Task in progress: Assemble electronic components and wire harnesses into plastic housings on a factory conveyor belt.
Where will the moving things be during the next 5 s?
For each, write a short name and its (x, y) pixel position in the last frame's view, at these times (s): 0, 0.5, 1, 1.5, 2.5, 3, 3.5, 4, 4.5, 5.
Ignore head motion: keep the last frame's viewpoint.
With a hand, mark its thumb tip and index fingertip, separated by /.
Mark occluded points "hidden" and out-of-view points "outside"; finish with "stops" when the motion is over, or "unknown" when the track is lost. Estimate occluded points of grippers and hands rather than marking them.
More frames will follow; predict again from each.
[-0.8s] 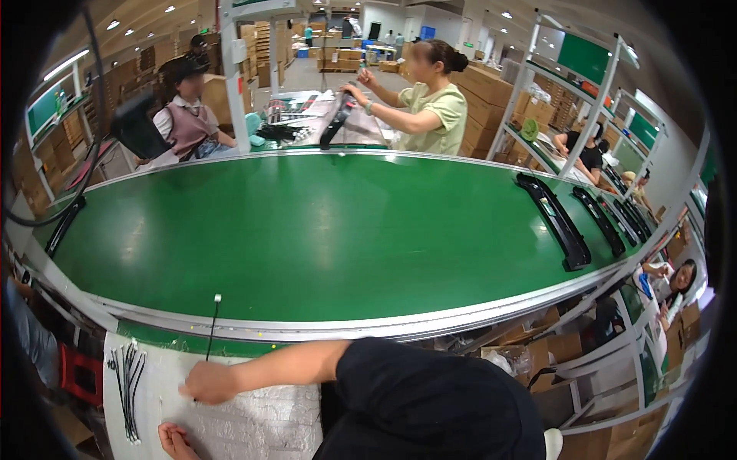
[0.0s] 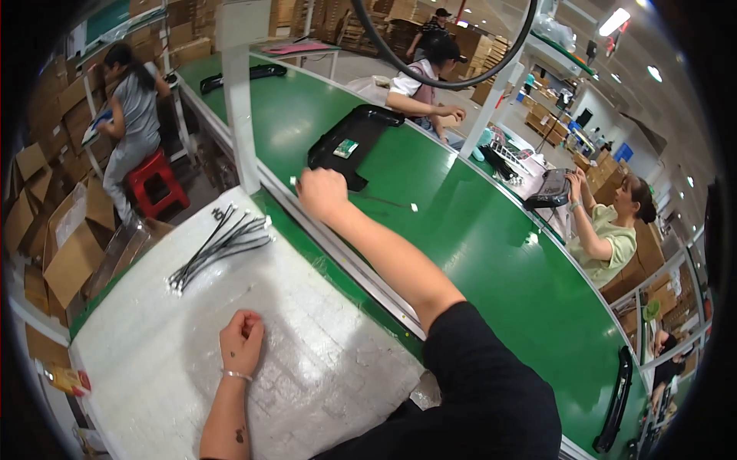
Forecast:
black plastic housing with circuit board: (349, 143) (354, 153) (380, 217) (274, 392) (274, 418) (271, 416) (258, 402) (294, 338) (425, 209) (436, 221)
black cable with white connectors: (359, 194) (350, 185) (455, 291) (378, 312) (365, 333) (364, 336) (358, 336) (413, 306) (519, 253) (519, 253)
left hand: (255, 325)/(255, 322) (253, 330)/(253, 330) (265, 348)/(261, 338) (326, 424)/(319, 411) (300, 379)/(290, 374) (296, 412)/(282, 372) (289, 418)/(273, 377) (253, 403)/(252, 347) (284, 393)/(284, 343) outside
right hand: (300, 186)/(309, 188) (314, 163)/(317, 162) (409, 302)/(413, 297) (365, 379)/(367, 361) (331, 375)/(327, 372) (331, 381)/(328, 379) (318, 394)/(318, 387) (369, 378)/(373, 366) (469, 215)/(485, 206) (272, 259)/(267, 250)

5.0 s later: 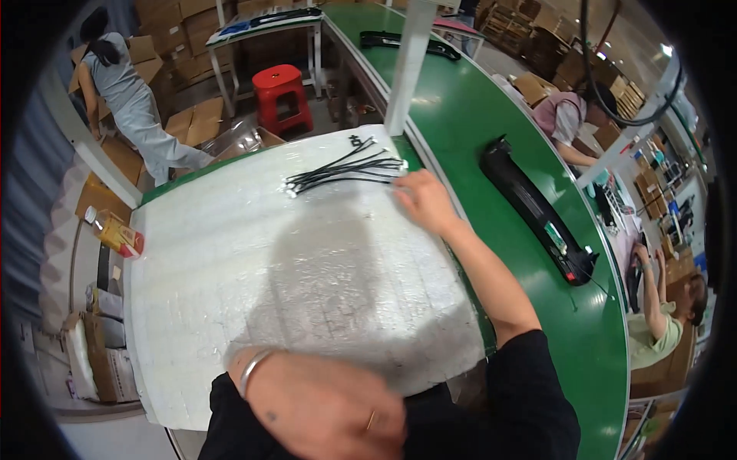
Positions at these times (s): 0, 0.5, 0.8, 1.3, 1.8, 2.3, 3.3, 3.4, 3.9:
black cable with white connectors: hidden (340, 188) (399, 184) (410, 247) (407, 250) (417, 252) (406, 255) stops
left hand: outside/(384, 455) outside outside (342, 202)/(342, 206) (338, 219)/(339, 219) (349, 222)/(348, 227) (334, 231)/(344, 219) (335, 231)/(345, 220) (337, 226)/(341, 226)
right hand: (405, 193)/(403, 183) (321, 179)/(313, 176) (372, 188)/(364, 179) (372, 234)/(370, 228) (360, 236)/(362, 229) (369, 236)/(372, 232) (357, 242)/(355, 235) (358, 243)/(355, 236) (351, 245)/(355, 243)

